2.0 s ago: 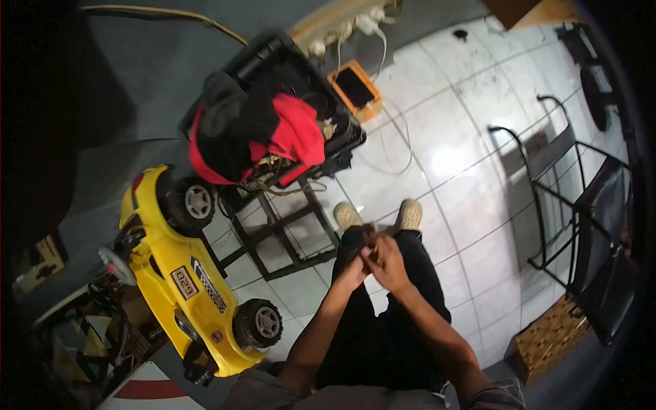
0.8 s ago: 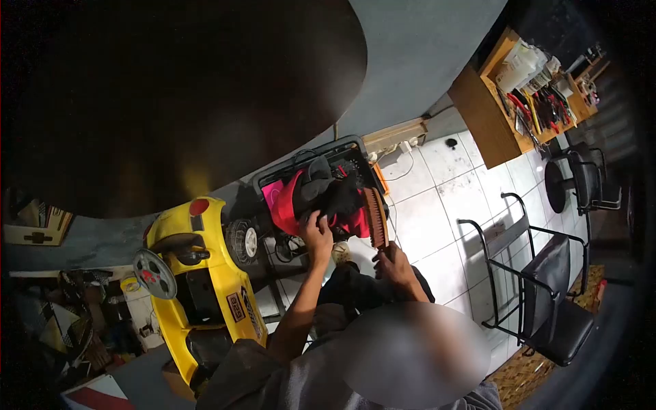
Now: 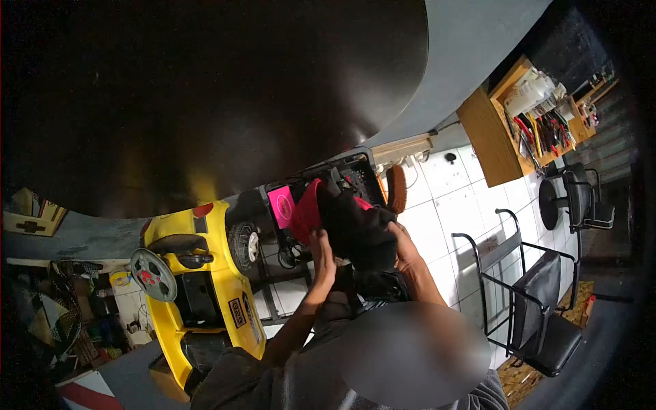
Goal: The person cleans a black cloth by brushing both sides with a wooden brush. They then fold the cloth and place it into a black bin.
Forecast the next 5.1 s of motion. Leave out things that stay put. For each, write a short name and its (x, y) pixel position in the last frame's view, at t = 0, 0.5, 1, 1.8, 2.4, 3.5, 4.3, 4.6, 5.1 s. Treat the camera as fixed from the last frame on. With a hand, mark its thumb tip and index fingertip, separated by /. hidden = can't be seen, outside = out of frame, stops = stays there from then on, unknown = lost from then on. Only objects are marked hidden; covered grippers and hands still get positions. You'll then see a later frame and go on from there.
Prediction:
wooden brush: (396, 198) (416, 202) (423, 223) (458, 280) (469, 335) (460, 399) (484, 386) (482, 382) (496, 386)
black cloth: (367, 238) (384, 248) (381, 255) (413, 304) (432, 357) (426, 409) (463, 396) (462, 398) (486, 403)
red cloth: (310, 213) (308, 197) (320, 205) stops
dark gray cloth: (336, 208) (346, 201) (341, 205) (352, 199) stops
left hand: (324, 231)/(325, 228) (319, 208)/(325, 197) (328, 238)/(323, 202) (418, 314)/(416, 292) (451, 370)/(447, 361) outside outside outside outside/(500, 409)
right hand: (385, 223)/(378, 222) (401, 257)/(397, 234) (400, 260)/(397, 243) (434, 321)/(430, 307) (451, 367)/(447, 357) outside/(445, 406) (478, 399)/(483, 392) (477, 394)/(482, 389) (489, 399)/(486, 395)

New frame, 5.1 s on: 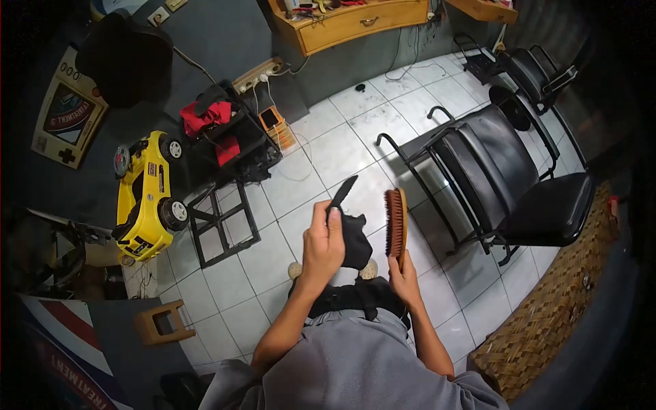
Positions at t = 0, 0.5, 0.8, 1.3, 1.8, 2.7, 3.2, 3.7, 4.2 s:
wooden brush: (397, 229) (394, 243) (393, 249) (385, 266) (428, 226) (407, 222) (391, 263) (369, 249) (401, 224)
black cloth: (352, 236) (347, 228) (351, 232) (376, 237) (361, 243) (363, 252) (347, 247) (358, 256) (355, 245)
left hand: (335, 210)/(337, 209) (339, 195)/(340, 186) (319, 204)/(330, 197) (371, 199)/(375, 187) (343, 202)/(347, 194) (358, 219)/(360, 209) (315, 212)/(320, 201) (370, 220)/(375, 214) (349, 213)/(354, 204)
right hand: (393, 256)/(392, 256) (367, 254)/(374, 252) (399, 265)/(401, 275) (388, 266)/(395, 266) (430, 251)/(417, 261) (409, 253)/(392, 258) (396, 271)/(402, 276) (375, 255)/(380, 254) (412, 248)/(404, 268)

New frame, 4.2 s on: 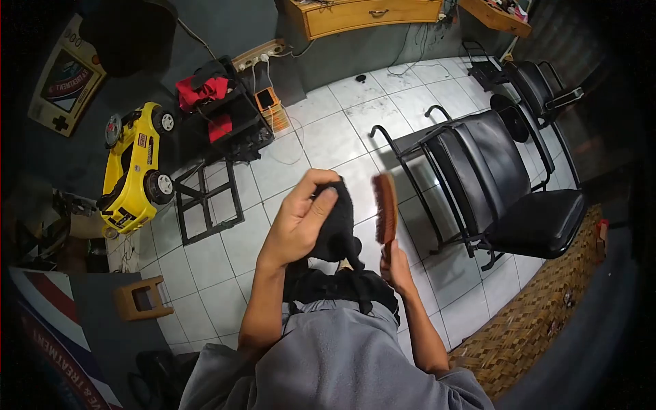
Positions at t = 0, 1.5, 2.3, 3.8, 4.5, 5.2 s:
wooden brush: (386, 215) (373, 247) (369, 238) (363, 248) (353, 269) hidden
black cloth: (336, 228) (309, 222) (316, 237) (301, 250) (284, 229) (289, 225)
left hand: (332, 193)/(339, 185) (270, 174)/(275, 166) (296, 193)/(301, 186) (258, 202)/(251, 180) (269, 185)/(237, 143) (302, 209)/(273, 155)
right hand: (396, 240)/(386, 260) (380, 261)/(386, 271) (372, 253)/(376, 264) (370, 259)/(378, 267) (359, 270)/(367, 272) (342, 262)/(336, 252)

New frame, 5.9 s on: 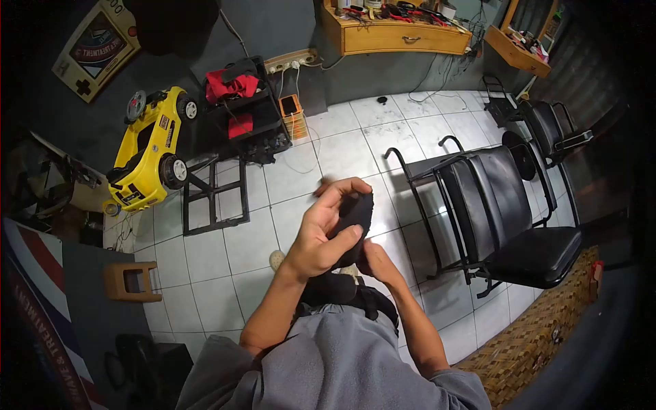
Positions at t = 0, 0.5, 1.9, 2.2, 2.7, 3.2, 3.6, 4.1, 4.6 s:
wooden brush: hidden (375, 248) (330, 248) (340, 232) (300, 248) (264, 171) (272, 245) (280, 226) (288, 205)
black cloth: (355, 220) (330, 235) (292, 227) (259, 227) (181, 177) (160, 177) (122, 173) (150, 151) (156, 161)
left hand: (361, 231)/(362, 188) (321, 219)/(319, 169) (270, 239)/(269, 183) (235, 239)/(237, 194) (184, 185)/(179, 141) (164, 183)/(160, 149) (119, 182)/(128, 145) (156, 148)/(145, 123) (157, 147)/(151, 123)
right hand: (368, 237)/(357, 256) (383, 263)/(380, 277) (343, 252)/(355, 258) (351, 246)/(358, 260) (293, 243)/(304, 248) (255, 202)/(253, 221) (276, 246)/(287, 250) (215, 191)/(215, 195) (292, 216)/(301, 231)

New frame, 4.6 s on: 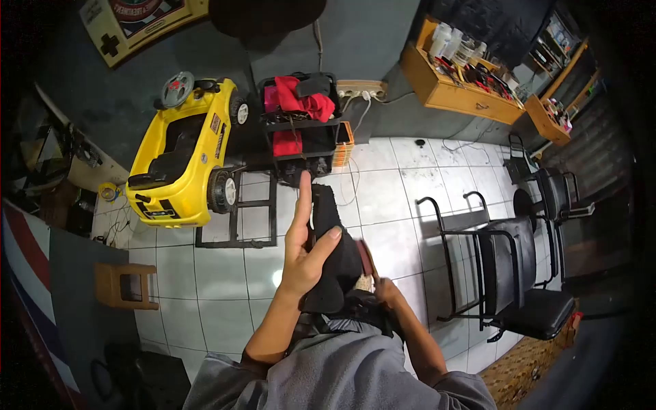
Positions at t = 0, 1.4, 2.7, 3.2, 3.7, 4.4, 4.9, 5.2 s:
wooden brush: (367, 261) (371, 266) (408, 224) (402, 248) (380, 273) (409, 226) (401, 248) (408, 232)
black cloth: (334, 253) (404, 213) (419, 197) (430, 225) (435, 231) (445, 221) (430, 237) (447, 226)
left hand: (338, 231)/(308, 175) (387, 170)/(339, 143) (427, 187)/(390, 175) (417, 194)/(373, 188) (421, 211)/(379, 205) (449, 219)/(429, 182) (414, 224)/(391, 192) (443, 208)/(421, 179)
right hand: (374, 275)/(375, 287) (387, 277)/(391, 281) (428, 252)/(418, 259) (414, 262)/(415, 275) (392, 282)/(394, 282) (423, 252)/(412, 251) (406, 261)/(402, 272) (418, 264)/(415, 260)

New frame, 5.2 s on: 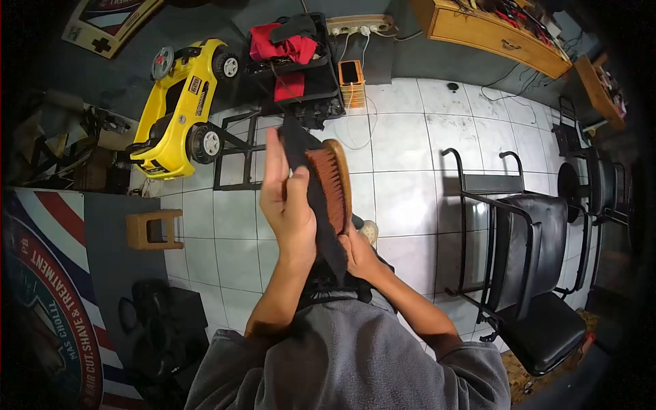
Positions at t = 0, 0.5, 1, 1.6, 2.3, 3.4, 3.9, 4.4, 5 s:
wooden brush: (332, 193) (366, 201) (331, 213) (318, 185) (381, 177) (335, 217) (372, 179) (366, 221) (337, 224)
black cloth: (316, 200) (275, 204) (277, 200) (310, 226) (315, 215) (293, 240) (291, 223) (267, 234) (260, 211)
left hand: (301, 173)/(273, 133) (218, 178)/(223, 150) (247, 180)/(242, 149) (285, 205)/(283, 164) (303, 221)/(309, 204) (260, 234)/(269, 226) (255, 201)/(262, 189) (196, 221)/(207, 196) (196, 196)/(202, 173)
right hand: (337, 236)/(340, 230) (370, 217)/(367, 232) (351, 231)/(356, 231) (344, 226)/(345, 223) (381, 215)/(371, 219) (354, 232)/(365, 233) (366, 221)/(364, 226) (374, 233)/(380, 243) (356, 240)/(363, 240)

